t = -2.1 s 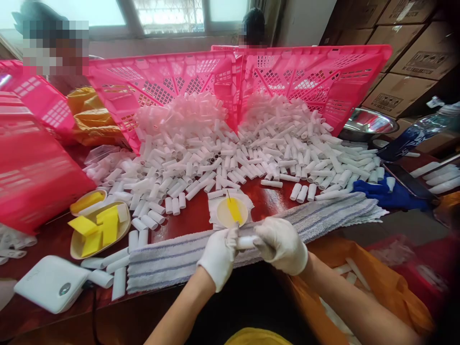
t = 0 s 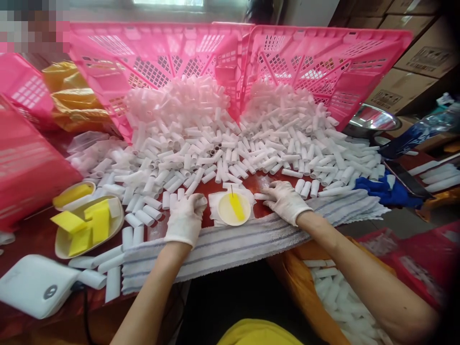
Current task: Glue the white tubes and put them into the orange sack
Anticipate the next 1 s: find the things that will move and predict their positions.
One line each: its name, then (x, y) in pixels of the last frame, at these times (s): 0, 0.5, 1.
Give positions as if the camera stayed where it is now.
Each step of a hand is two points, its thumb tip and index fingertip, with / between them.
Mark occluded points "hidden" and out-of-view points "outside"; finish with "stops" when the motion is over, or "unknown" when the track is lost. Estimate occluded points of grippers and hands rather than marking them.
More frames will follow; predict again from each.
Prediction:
white plastic tube: (263, 196) (270, 211) (273, 239)
white plastic tube sleeve: (201, 202) (233, 238) (248, 256)
left hand: (204, 203)/(203, 197) (239, 225)/(237, 215) (263, 258)/(255, 237)
right hand: (265, 201)/(262, 192) (279, 212)/(273, 203) (277, 243)/(271, 232)

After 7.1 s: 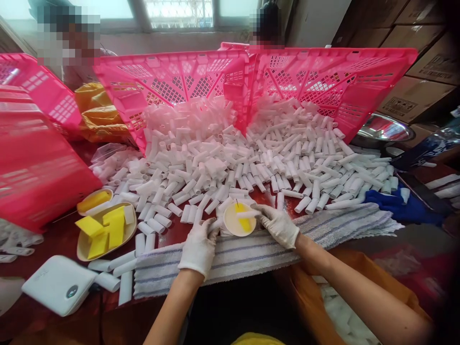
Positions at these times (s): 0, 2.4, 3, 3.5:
white plastic tube: hidden (276, 200) (246, 216) (251, 222)
white plastic tube sleeve: hidden hidden (200, 212) (215, 226)
left hand: (216, 228)/(215, 219) (232, 201)/(229, 198) (212, 206)/(208, 201) (222, 222)/(213, 222)
right hand: (255, 216)/(249, 207) (281, 201)/(275, 197) (253, 217)/(248, 213) (258, 223)/(251, 216)

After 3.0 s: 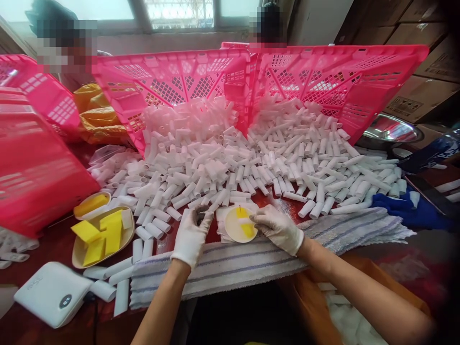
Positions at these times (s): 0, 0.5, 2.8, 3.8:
white plastic tube sleeve: (200, 218) (215, 233) hidden hidden
white plastic tube: hidden hidden (281, 203) (253, 225)
left hand: (212, 212)/(208, 206) (223, 228)/(214, 227) (202, 222)/(198, 216) (220, 225)/(216, 218)
right hand: (255, 223)/(250, 218) (260, 229)/(253, 222) (282, 195)/(280, 199) (260, 228)/(254, 222)

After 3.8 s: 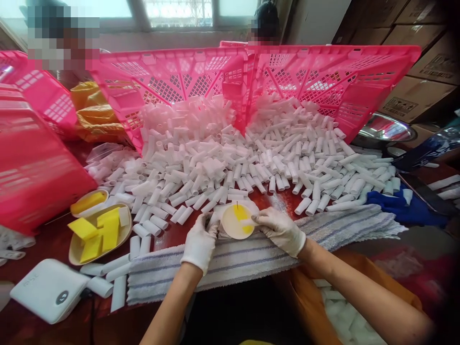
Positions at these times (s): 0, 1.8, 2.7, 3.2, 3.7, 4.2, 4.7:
white plastic tube: (250, 222) (272, 254) hidden hidden hidden hidden hidden
white plastic tube sleeve: (213, 220) (260, 256) hidden hidden hidden hidden hidden
white plastic tube: hidden hidden (291, 195) (245, 210) (247, 218) (251, 221) (253, 229)
white plastic tube sleeve: hidden hidden hidden hidden hidden (200, 220) (212, 228)
left hand: (217, 222)/(213, 215) (257, 238)/(264, 254) (219, 203)/(214, 195) (211, 211)/(208, 204) (204, 222)/(198, 213) (204, 221)/(198, 215) (220, 229)/(211, 220)
right hand: (256, 224)/(250, 219) (279, 237)/(276, 251) (292, 202)/(293, 195) (250, 209)/(248, 209) (256, 219)/(249, 216) (259, 223)/(253, 216) (258, 232)/(257, 228)

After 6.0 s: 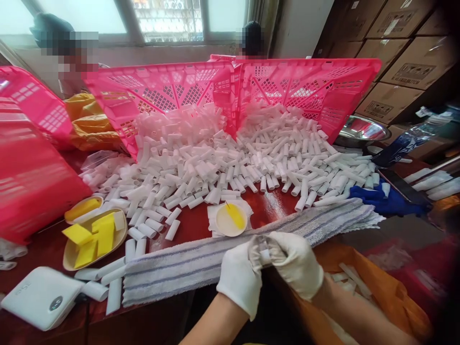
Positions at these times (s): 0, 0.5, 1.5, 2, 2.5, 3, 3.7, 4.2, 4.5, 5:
white plastic tube: hidden hidden (239, 210) (241, 216) (244, 220) (253, 225) (252, 251) hidden hidden hidden
white plastic tube sleeve: (172, 230) (176, 219) (204, 220) (207, 224) (208, 226) (214, 230) (242, 252) hidden hidden hidden
white plastic tube: hidden hidden hidden hidden (279, 206) (279, 206) (279, 206) (279, 206) (274, 205) (235, 208)
left hand: (256, 239)/(260, 253) (185, 223)/(180, 215) (212, 218)/(208, 215) (214, 224)/(209, 217) (213, 227)/(211, 220) (223, 230)/(215, 225) (237, 231)/(242, 253) (204, 213)/(203, 208) (216, 194)/(213, 186) (207, 201)/(209, 194)

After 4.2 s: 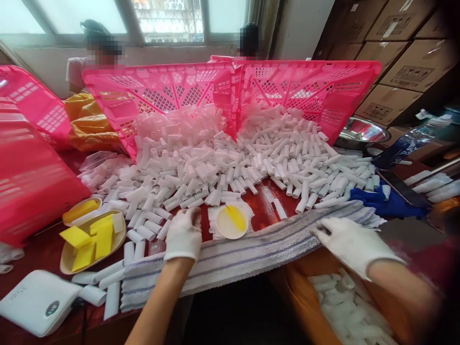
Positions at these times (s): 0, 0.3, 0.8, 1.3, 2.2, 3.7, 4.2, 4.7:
white paper tissue: (214, 218) (214, 218) (214, 218) (214, 218) (214, 218) (214, 218) (214, 218) (229, 215)
white plastic tube: (280, 209) (275, 207) (236, 210) (243, 215) (246, 221) (281, 268) hidden hidden
white plastic tube sleeve: hidden hidden hidden (203, 210) (201, 227) (269, 266) hidden hidden
left hand: (204, 216)/(203, 210) (217, 196)/(213, 188) (208, 203)/(209, 196) (207, 211)/(205, 206) (203, 227)/(201, 220) (267, 254)/(268, 262) (235, 238)/(215, 207) (238, 241)/(222, 207)
right hand: (309, 226)/(317, 231) (277, 210)/(283, 211) (238, 207)/(239, 208) (250, 216)/(247, 212) (252, 222)/(247, 217) (273, 247)/(273, 242) (314, 241)/(310, 225) (222, 210)/(225, 209)

